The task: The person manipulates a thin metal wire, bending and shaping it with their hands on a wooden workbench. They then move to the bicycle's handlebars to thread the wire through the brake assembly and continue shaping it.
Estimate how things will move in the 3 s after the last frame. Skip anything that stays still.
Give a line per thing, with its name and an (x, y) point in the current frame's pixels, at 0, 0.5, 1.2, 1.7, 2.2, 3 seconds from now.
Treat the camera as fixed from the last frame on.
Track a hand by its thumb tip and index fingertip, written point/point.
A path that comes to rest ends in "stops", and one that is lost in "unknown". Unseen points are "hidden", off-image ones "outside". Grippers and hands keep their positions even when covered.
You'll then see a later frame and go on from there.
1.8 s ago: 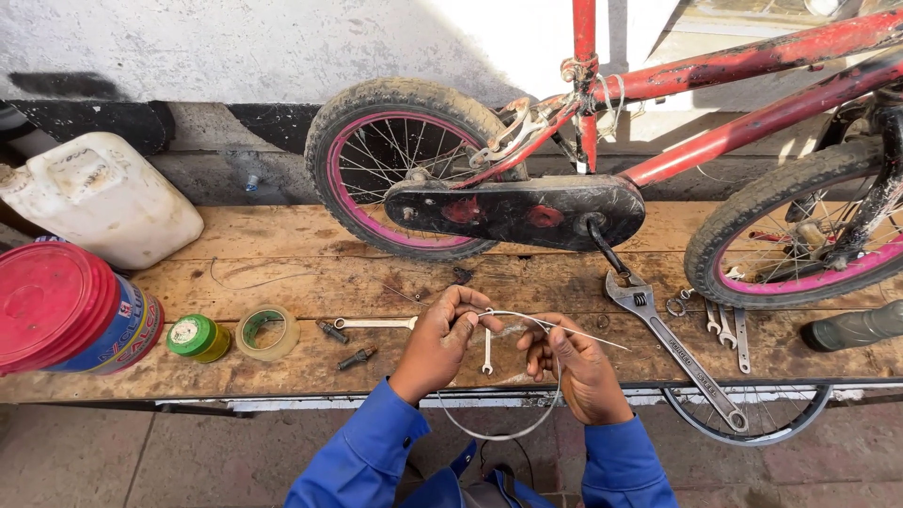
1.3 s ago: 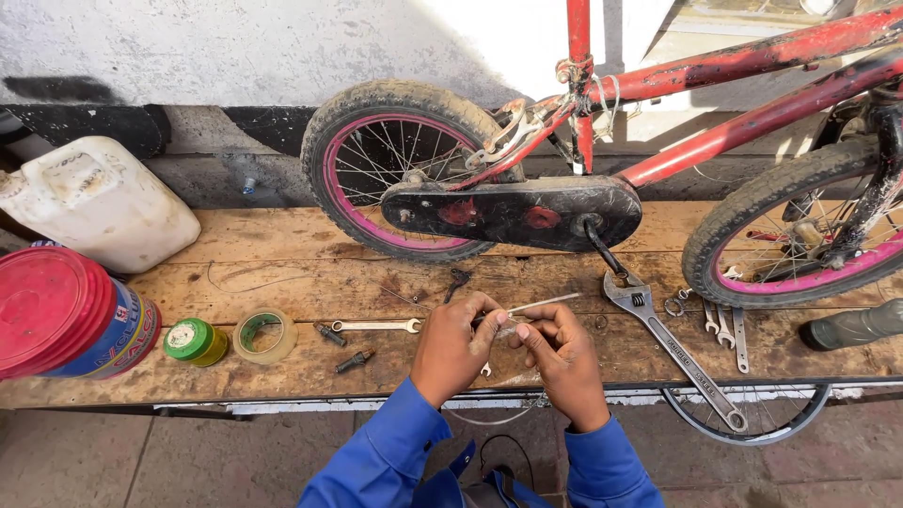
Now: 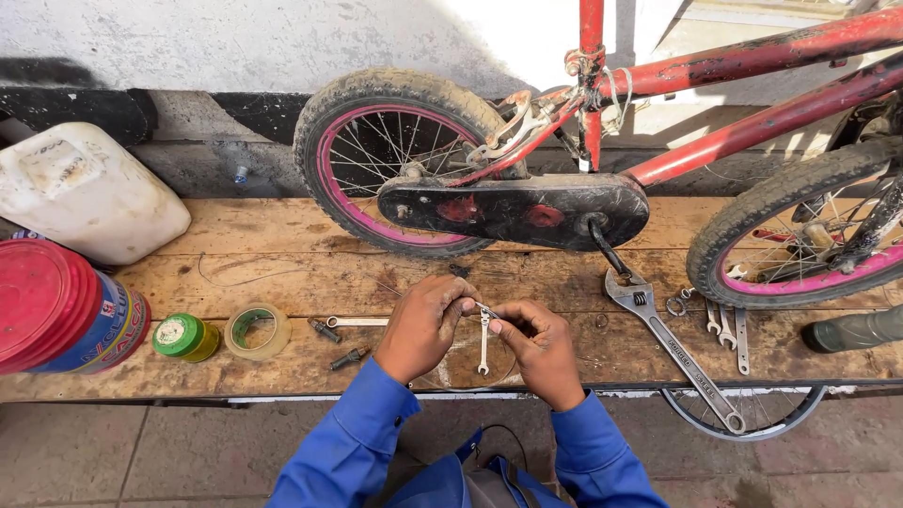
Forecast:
thin silver wire loop: (477, 353) (475, 343) (553, 401) (556, 377) (582, 315) (537, 347)
left hand: (472, 301)/(474, 307) (457, 311)/(474, 299) (543, 342)/(546, 337) (561, 331)/(564, 329) (477, 438)/(479, 442) (458, 497)/(475, 494)
right hand: (494, 318)/(490, 314) (502, 315)/(495, 304) (577, 348)/(563, 340) (581, 337)/(562, 338) (617, 320)/(594, 315) (564, 352)/(559, 358)

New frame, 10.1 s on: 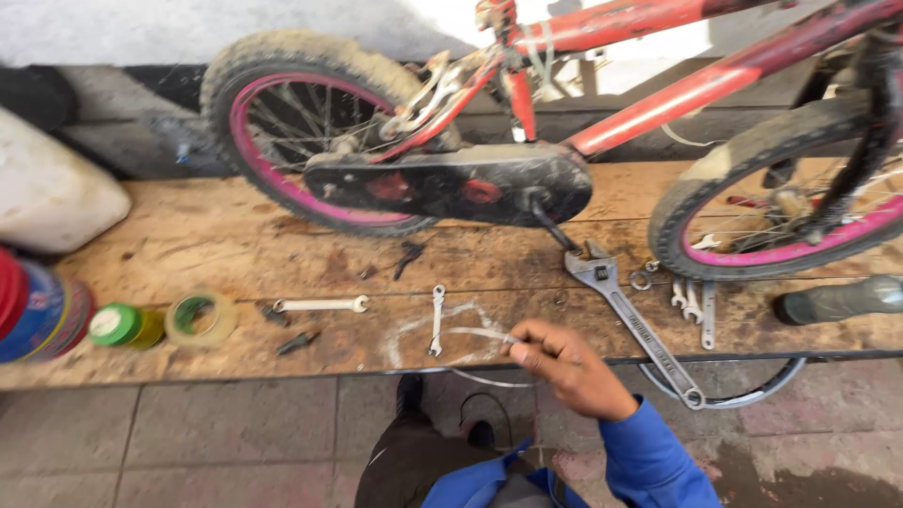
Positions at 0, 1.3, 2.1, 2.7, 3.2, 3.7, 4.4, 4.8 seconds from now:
thin silver wire loop: (487, 356) (441, 259) (339, 252) (239, 226) (242, 234) stops
small black and white matchbox: hidden (447, 273) (334, 284) (240, 253) (323, 245) (449, 262) (447, 230) (451, 225)
left hand: (354, 478)/outside (449, 262)/(468, 250) (346, 269)/(355, 272) (244, 249)/(260, 234) (314, 224)/(341, 222) (448, 267)/(468, 238) (439, 243)/(461, 197) (454, 223)/(454, 223)
right hand: (517, 343)/(511, 355) (478, 271)/(464, 282) (375, 250)/(367, 263) (274, 222)/(270, 231) (336, 244)/(343, 245) (456, 267)/(449, 277) (449, 241)/(449, 234) (475, 230)/(472, 220)

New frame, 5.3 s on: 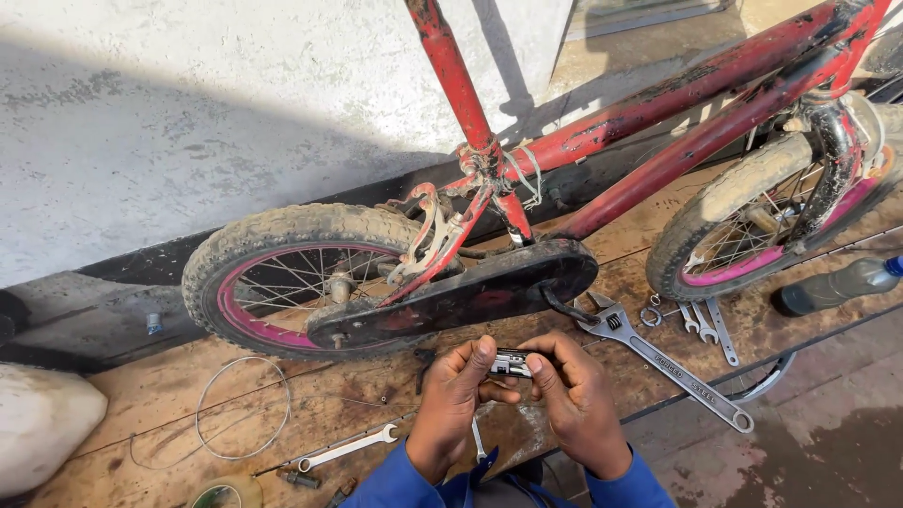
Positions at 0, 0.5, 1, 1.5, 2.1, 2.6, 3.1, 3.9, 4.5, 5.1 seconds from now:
small black and white matchbox: (511, 364) (515, 358) (513, 346) (525, 355) (521, 358) (510, 363) (511, 363) (509, 372) (514, 371) (575, 376)
left hand: (492, 342)/(510, 359) (487, 331)/(521, 356) (500, 351)/(504, 336) (483, 348)/(511, 331) (503, 362)/(514, 337) (514, 364)/(515, 349) (516, 364)/(520, 353) (522, 370)/(523, 369) (525, 372)/(530, 371) (577, 373)/(581, 368)
right hand: (532, 356)/(517, 358) (522, 357)/(512, 343) (538, 352)/(535, 342) (567, 342)/(550, 334) (568, 346)/(546, 337) (535, 369)/(526, 348) (532, 367)/(526, 350) (525, 370)/(523, 360) (535, 365)/(529, 340) (589, 386)/(587, 374)

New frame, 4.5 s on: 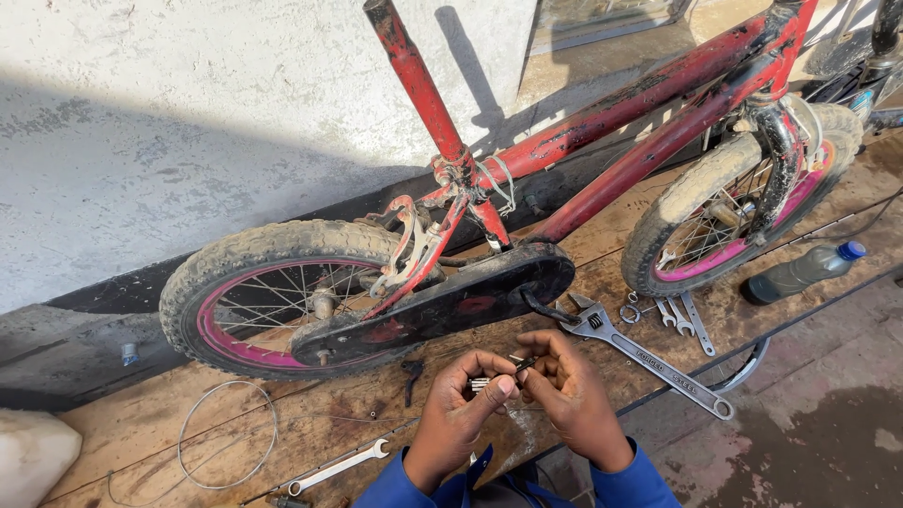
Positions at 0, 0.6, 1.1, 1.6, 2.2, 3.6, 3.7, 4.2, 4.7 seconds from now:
small black and white matchbox: (501, 377) (560, 378) (620, 393) (618, 360) (672, 325) hidden hidden hidden hidden
thin bicycle brake cable: hidden hidden hidden hidden (727, 123) hidden hidden outside outside
left hand: (512, 377)/(516, 375) (561, 374)/(565, 369) (612, 396)/(601, 394) (608, 358)/(604, 358) (688, 324)/(657, 314) unknown
right hand: (521, 369)/(514, 345) (574, 386)/(572, 375) (626, 391)/(647, 407) (643, 355)/(647, 364) (683, 321)/(681, 329) outside outside outside outside

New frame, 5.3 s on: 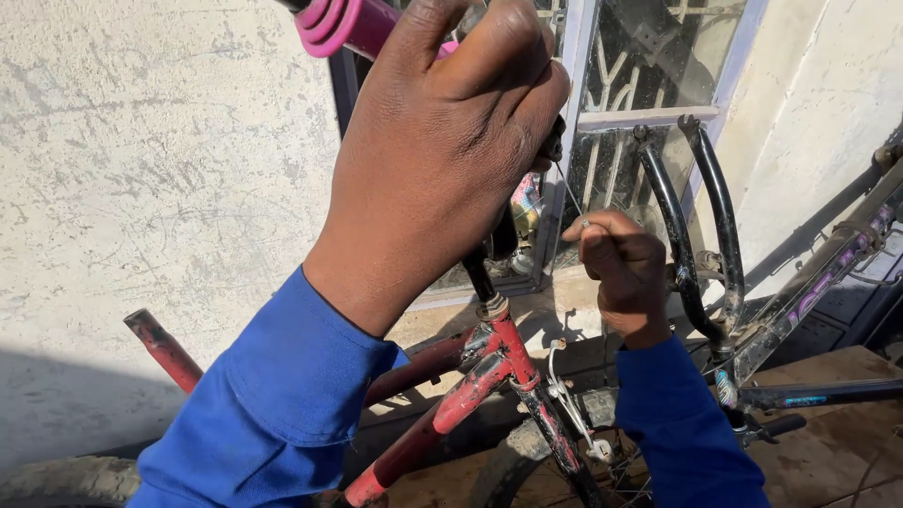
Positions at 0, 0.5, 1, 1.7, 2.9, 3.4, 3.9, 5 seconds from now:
thin bicycle brake cable: (584, 226) (608, 241) (562, 264) (560, 280) (571, 317) (571, 319) (573, 317) (567, 260)
black brake lever: (477, 25) (487, 68) (481, 73) (473, 79) (462, 53) (452, 60) (456, 62) (473, 51)
left hand: (534, 56)/(535, 89) (557, 135)/(596, 117) (584, 126)/(591, 107) (575, 154)/(569, 128) (573, 141)/(558, 127) (571, 167)/(568, 124) (567, 164)/(573, 125) (568, 150)/(566, 114)
right hand: (596, 236)/(574, 241) (630, 266)/(606, 229) (571, 175)/(539, 160) (575, 172)/(562, 185) (600, 148)/(590, 194) (581, 166)/(563, 178) (579, 168)/(553, 175) (587, 183)/(571, 198)

